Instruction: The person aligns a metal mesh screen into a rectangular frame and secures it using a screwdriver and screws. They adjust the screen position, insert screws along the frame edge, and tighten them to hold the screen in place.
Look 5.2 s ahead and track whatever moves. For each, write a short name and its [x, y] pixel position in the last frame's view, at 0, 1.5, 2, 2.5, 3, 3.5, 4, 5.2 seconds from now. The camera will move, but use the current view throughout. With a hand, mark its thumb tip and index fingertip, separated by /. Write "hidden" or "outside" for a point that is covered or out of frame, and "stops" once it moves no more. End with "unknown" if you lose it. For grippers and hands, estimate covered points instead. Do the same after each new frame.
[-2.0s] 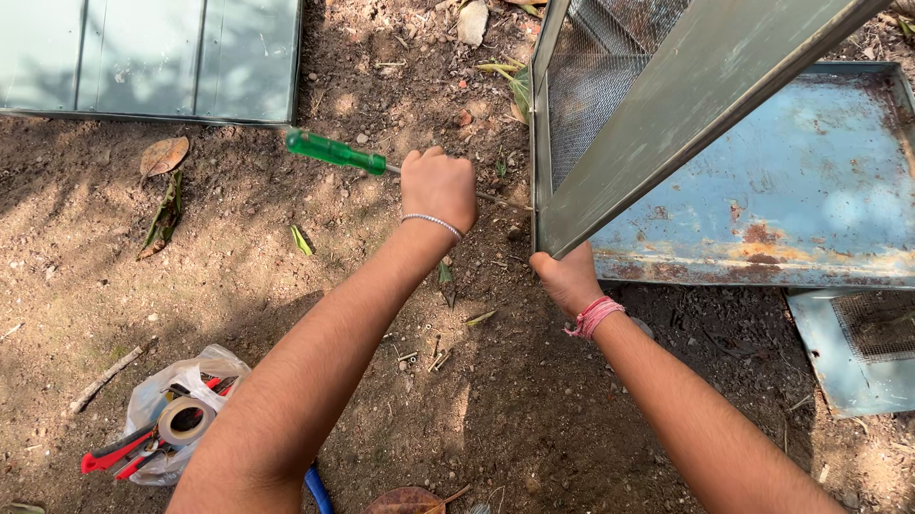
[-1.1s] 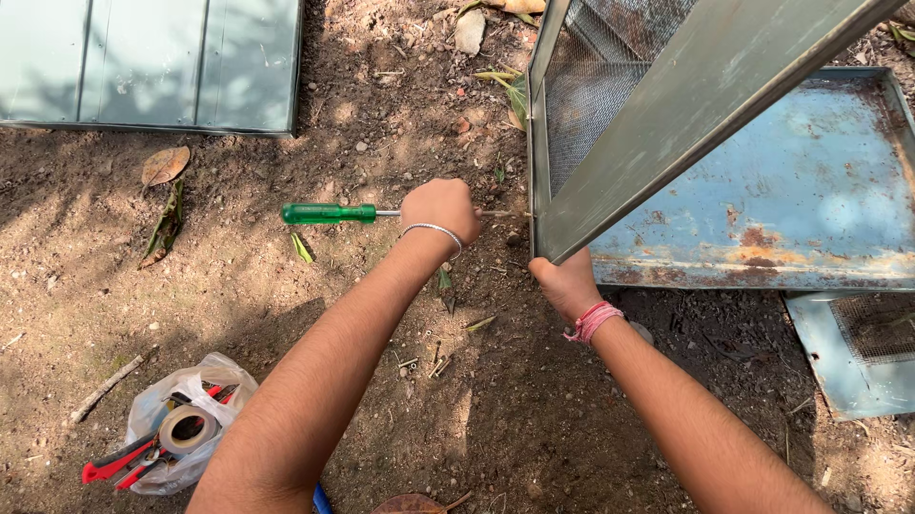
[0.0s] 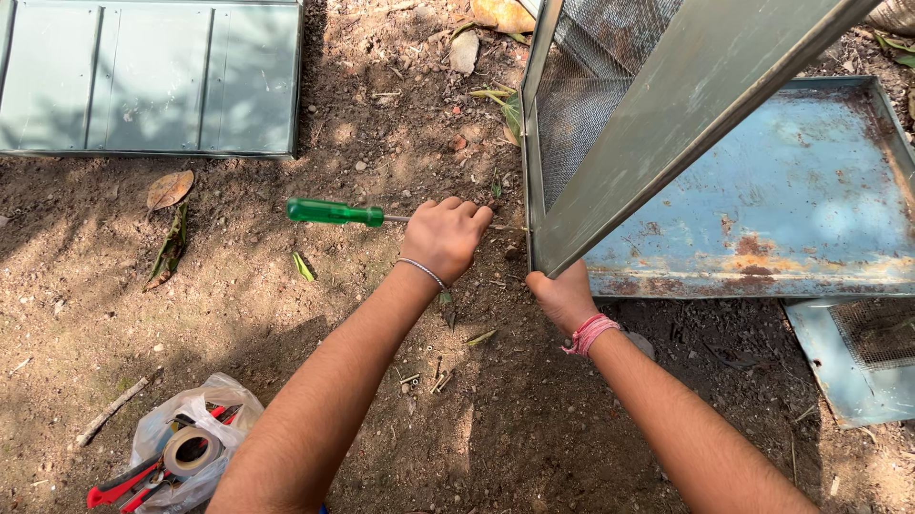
green-handled screwdriver: [403, 220] [403, 240] [402, 225] [396, 302] [389, 302] [388, 277] [373, 265] [396, 257]
left hand: [471, 233]/[474, 226] [489, 237]/[472, 233] [484, 232]/[490, 228] [432, 308]/[416, 270] [369, 311]/[367, 299] [356, 286]/[353, 281] [370, 295]/[329, 293] [374, 278]/[338, 275]
right hand: [534, 277]/[540, 271] [535, 276]/[539, 264] [535, 279]/[537, 266] [535, 281]/[541, 272] [533, 280]/[537, 270] [524, 272]/[528, 263] [516, 273]/[520, 259] [521, 271]/[530, 252]

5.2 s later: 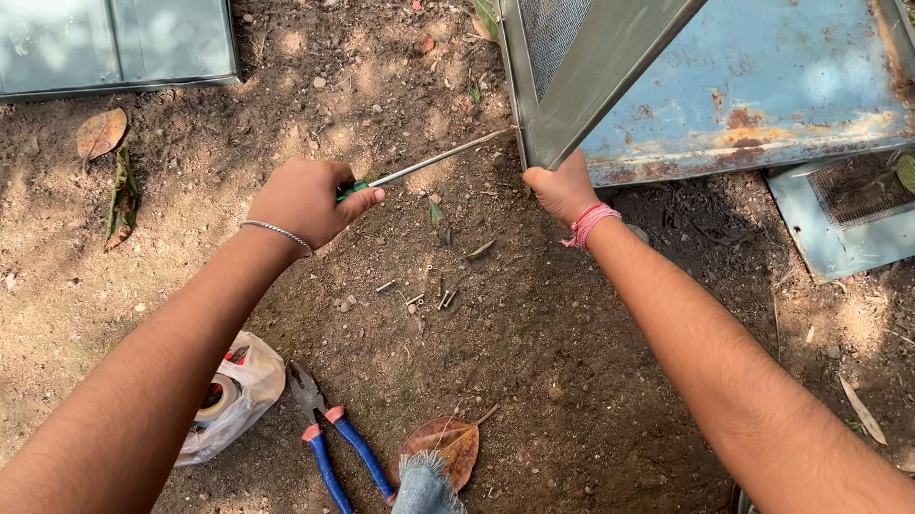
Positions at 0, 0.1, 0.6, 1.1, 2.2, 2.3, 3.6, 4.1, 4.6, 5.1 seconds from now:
green-handled screwdriver: [403, 173] [400, 172] [400, 172] [401, 173] [396, 137] [395, 136] [395, 134] [395, 127] [395, 130] [405, 131]
left hand: [386, 198]/[340, 203] [383, 198]/[337, 203] [388, 197]/[345, 200] [385, 200]/[345, 201] [381, 136]/[348, 140] [377, 132]/[345, 139] [378, 136]/[332, 146] [374, 133]/[347, 117] [375, 143]/[323, 143] [381, 145]/[365, 120]

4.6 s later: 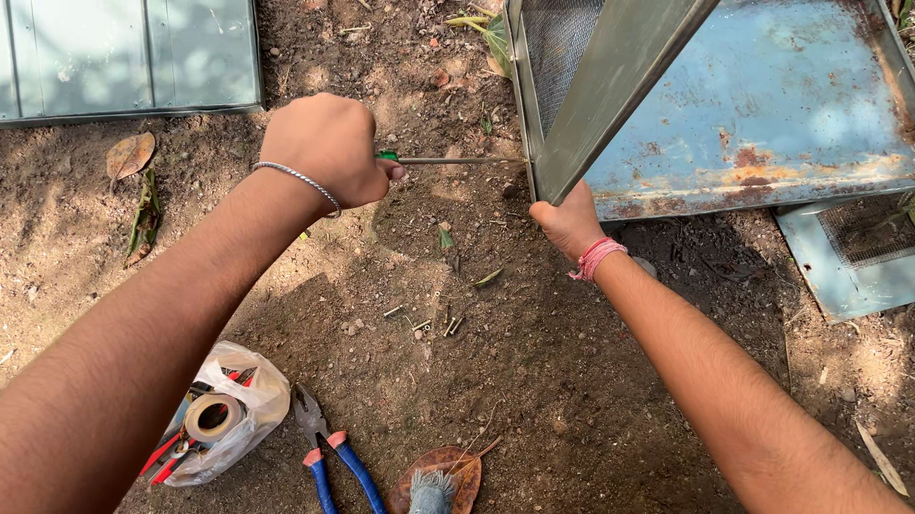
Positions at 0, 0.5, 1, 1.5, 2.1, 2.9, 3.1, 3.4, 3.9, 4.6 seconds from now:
green-handled screwdriver: [412, 160] [421, 161] [406, 231] [405, 200] [413, 197] [412, 193] [412, 191] [413, 192] [416, 174] [412, 170]
left hand: [392, 171]/[344, 170] [398, 173]/[384, 149] [389, 238]/[361, 234] [387, 214]/[359, 220] [387, 203]/[360, 229] [387, 198]/[362, 223] [387, 196]/[362, 221] [388, 196]/[362, 217] [397, 187]/[364, 185] [395, 170]/[346, 189]

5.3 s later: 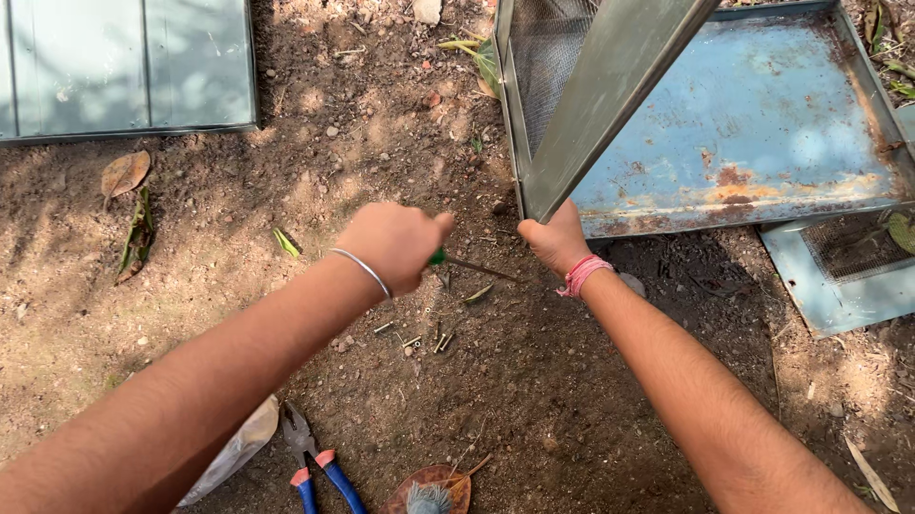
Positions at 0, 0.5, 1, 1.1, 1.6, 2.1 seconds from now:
green-handled screwdriver: [446, 258] [402, 209] [398, 206] [399, 208] [402, 210] [398, 192]
left hand: [418, 258]/[426, 239] [379, 215]/[353, 219] [373, 211]/[349, 224] [374, 212]/[350, 224] [371, 201]/[364, 230] [373, 178]/[366, 222]

